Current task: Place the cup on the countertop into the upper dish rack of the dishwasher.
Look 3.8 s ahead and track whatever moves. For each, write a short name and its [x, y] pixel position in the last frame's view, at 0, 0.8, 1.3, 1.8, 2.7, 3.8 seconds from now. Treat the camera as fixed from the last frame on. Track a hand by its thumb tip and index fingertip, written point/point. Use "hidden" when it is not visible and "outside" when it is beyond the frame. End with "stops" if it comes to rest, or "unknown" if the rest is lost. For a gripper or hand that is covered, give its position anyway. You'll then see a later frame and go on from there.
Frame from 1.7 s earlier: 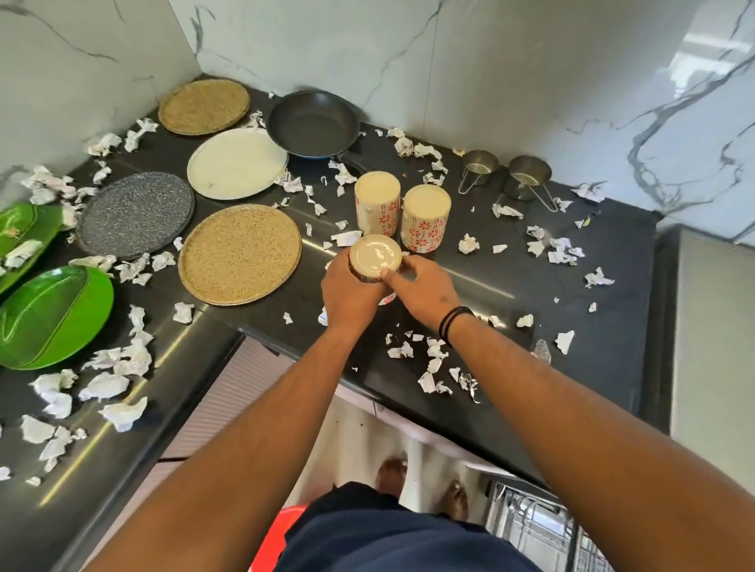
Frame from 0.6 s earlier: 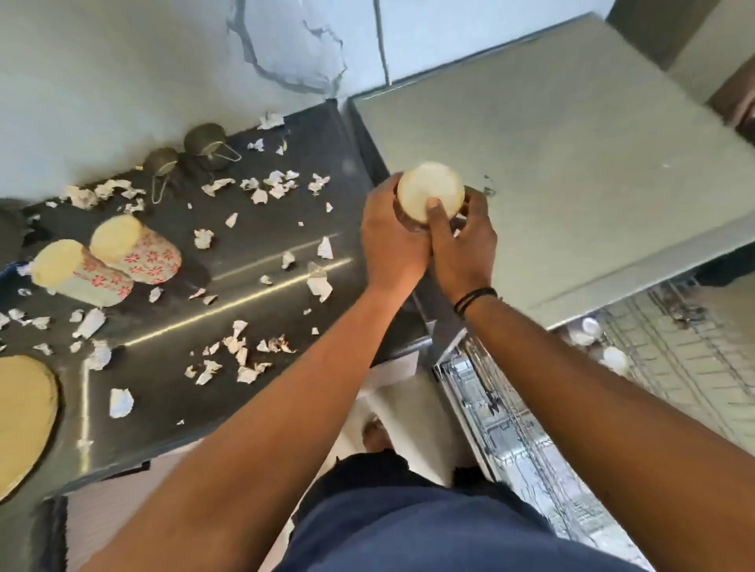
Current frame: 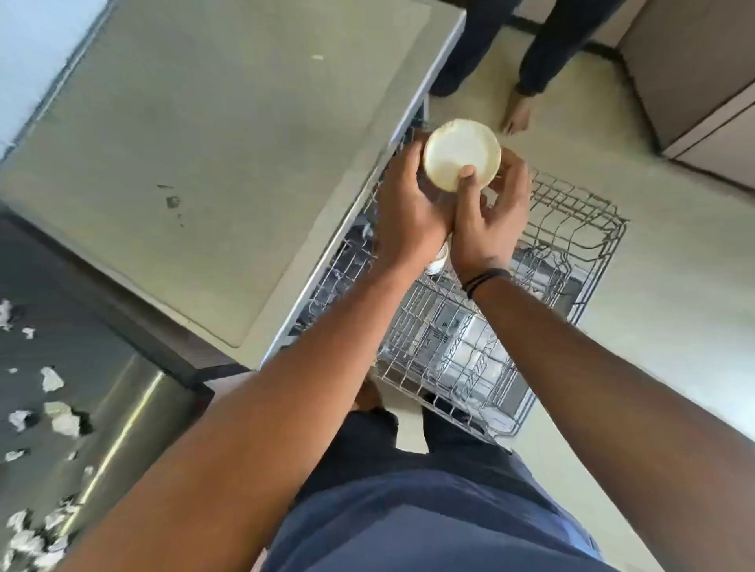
cream mug with red flowers: [461, 160] [468, 210] [467, 214] [465, 214] [469, 221] [463, 227]
left hand: [468, 172]/[431, 147] [476, 229]/[456, 201] [468, 234]/[452, 203] [471, 236]/[453, 201] [475, 221]/[464, 222] [459, 214]/[455, 220]
right hand: [477, 166]/[492, 161] [479, 208]/[483, 204] [479, 210]/[483, 208] [477, 208]/[481, 209] [475, 207]/[481, 206] [467, 224]/[488, 219]

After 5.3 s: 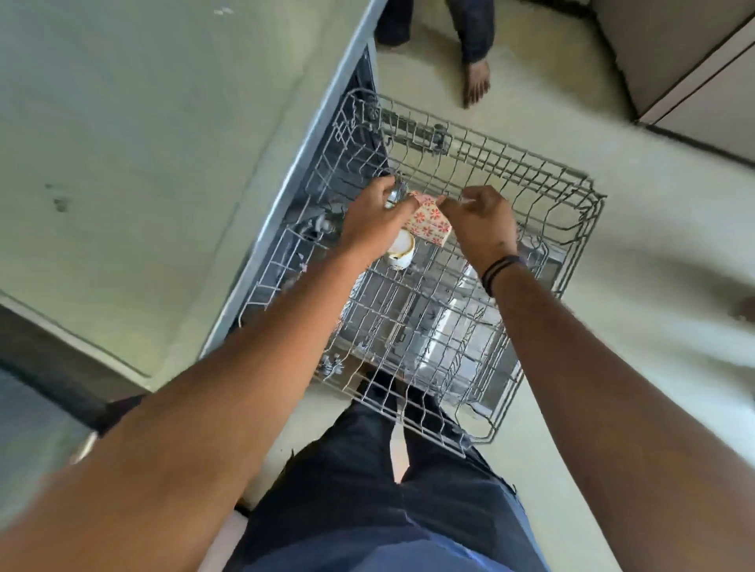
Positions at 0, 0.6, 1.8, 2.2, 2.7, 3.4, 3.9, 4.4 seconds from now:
cream mug with red flowers: hidden outside outside outside outside outside outside [146, 150]
left hand: [419, 197]/[395, 179] [59, 283]/[85, 261] outside outside outside outside outside outside/[72, 187]
right hand: [440, 196]/[457, 191] [44, 257]/[84, 246] outside outside outside outside outside [52, 207]/[113, 120]

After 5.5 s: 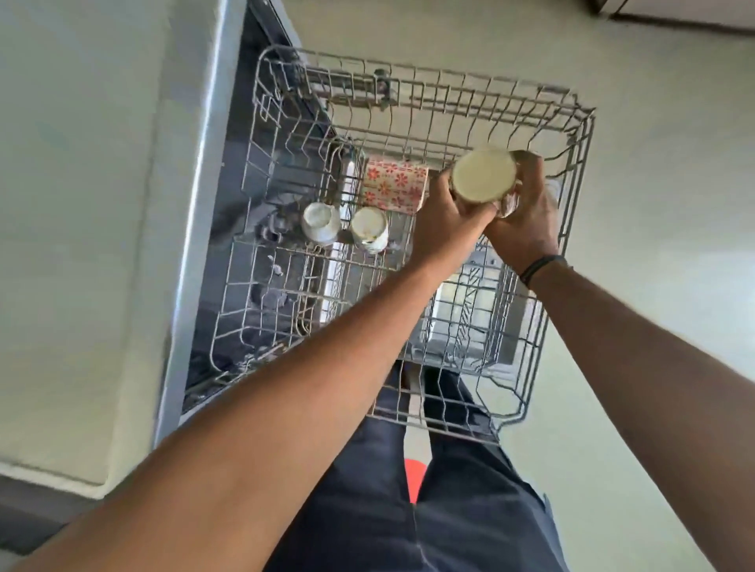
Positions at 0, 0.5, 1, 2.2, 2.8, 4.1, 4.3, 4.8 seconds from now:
cream mug with red flowers: [485, 180] [476, 187] [468, 187] [479, 197] [481, 194] [480, 202] stops
left hand: [491, 206]/[452, 175] [484, 200]/[461, 189] [456, 183]/[459, 209] [441, 196]/[433, 200] [438, 205]/[429, 210] outside outside outside
right hand: [467, 199]/[502, 169] [480, 203]/[487, 169] [454, 194]/[455, 167] [466, 219]/[466, 181] [440, 213]/[452, 173] outside outside outside

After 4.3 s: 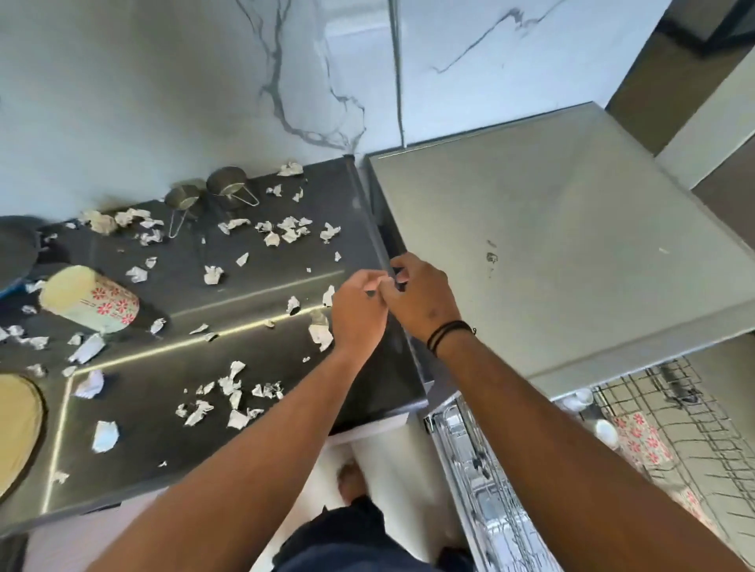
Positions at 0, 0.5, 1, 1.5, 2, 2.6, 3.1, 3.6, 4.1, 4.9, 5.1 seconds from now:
cream mug with red flowers: [90, 298] [90, 298] [82, 295] [88, 295] [112, 259] [309, 215] [620, 309] [753, 466] [648, 404] [617, 379] [618, 386]
left hand: [382, 288]/[386, 281] [188, 281]/[185, 266] [99, 299]/[33, 299] [109, 303]/[61, 292] [139, 266]/[81, 258] [313, 221]/[277, 212] [644, 332]/[593, 290] outside/[732, 435] [657, 388]/[645, 401] [632, 364]/[606, 380] [632, 372]/[609, 385]
right hand: [383, 280]/[393, 263] [184, 274]/[203, 253] [96, 298]/[97, 262] [110, 293]/[104, 289] [133, 281]/[116, 238] [314, 250]/[338, 202] [628, 345]/[688, 315] outside [659, 425]/[690, 421] [620, 400]/[643, 401] [621, 407]/[645, 411]

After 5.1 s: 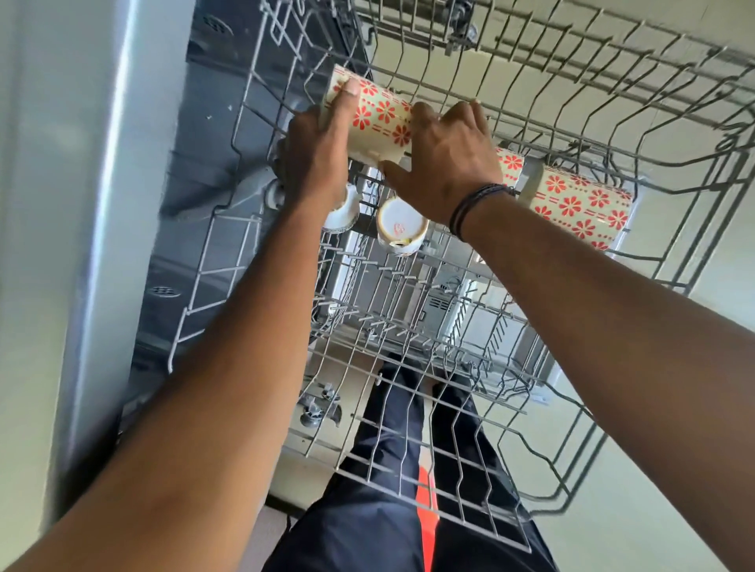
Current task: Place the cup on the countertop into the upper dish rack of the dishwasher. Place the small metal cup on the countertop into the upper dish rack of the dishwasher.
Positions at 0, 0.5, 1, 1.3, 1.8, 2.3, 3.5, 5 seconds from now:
cream mug with red flowers: [372, 118] [361, 131] [356, 135] [354, 134] [351, 134] [355, 151] stops
left hand: [344, 85]/[355, 135] [327, 98]/[342, 159] [318, 92]/[320, 123] [343, 114]/[307, 90] [358, 127]/[307, 100] [395, 159]/[337, 132] outside outside
right hand: [381, 162]/[422, 119] [370, 164]/[409, 131] [358, 158]/[403, 115] [362, 161]/[378, 104] [372, 160]/[391, 107] [435, 209]/[446, 174] outside outside

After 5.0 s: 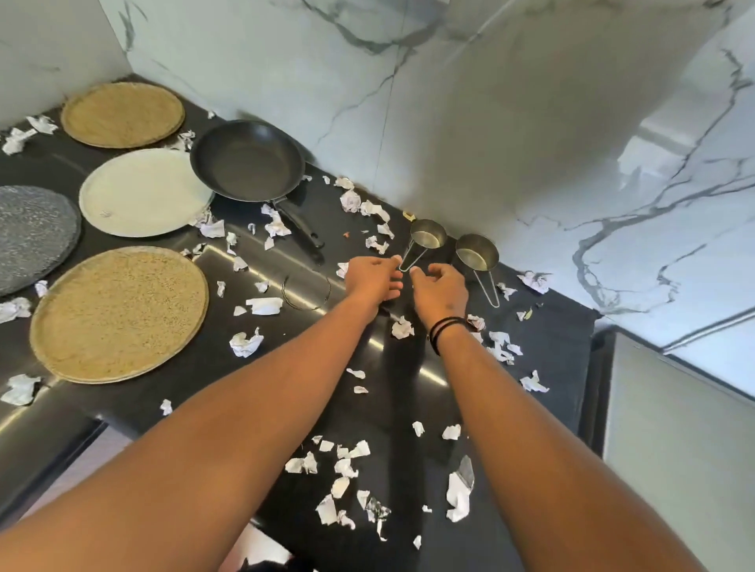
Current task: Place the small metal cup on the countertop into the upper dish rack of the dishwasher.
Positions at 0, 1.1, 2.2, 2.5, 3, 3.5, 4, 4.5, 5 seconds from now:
small metal cup with wire handle: [427, 236] [425, 245] outside outside outside outside outside outside outside
left hand: [399, 259]/[400, 269] [404, 248]/[401, 270] outside outside outside outside outside outside outside
right hand: [419, 266]/[431, 267] [443, 288]/[436, 273] outside outside outside outside outside outside outside

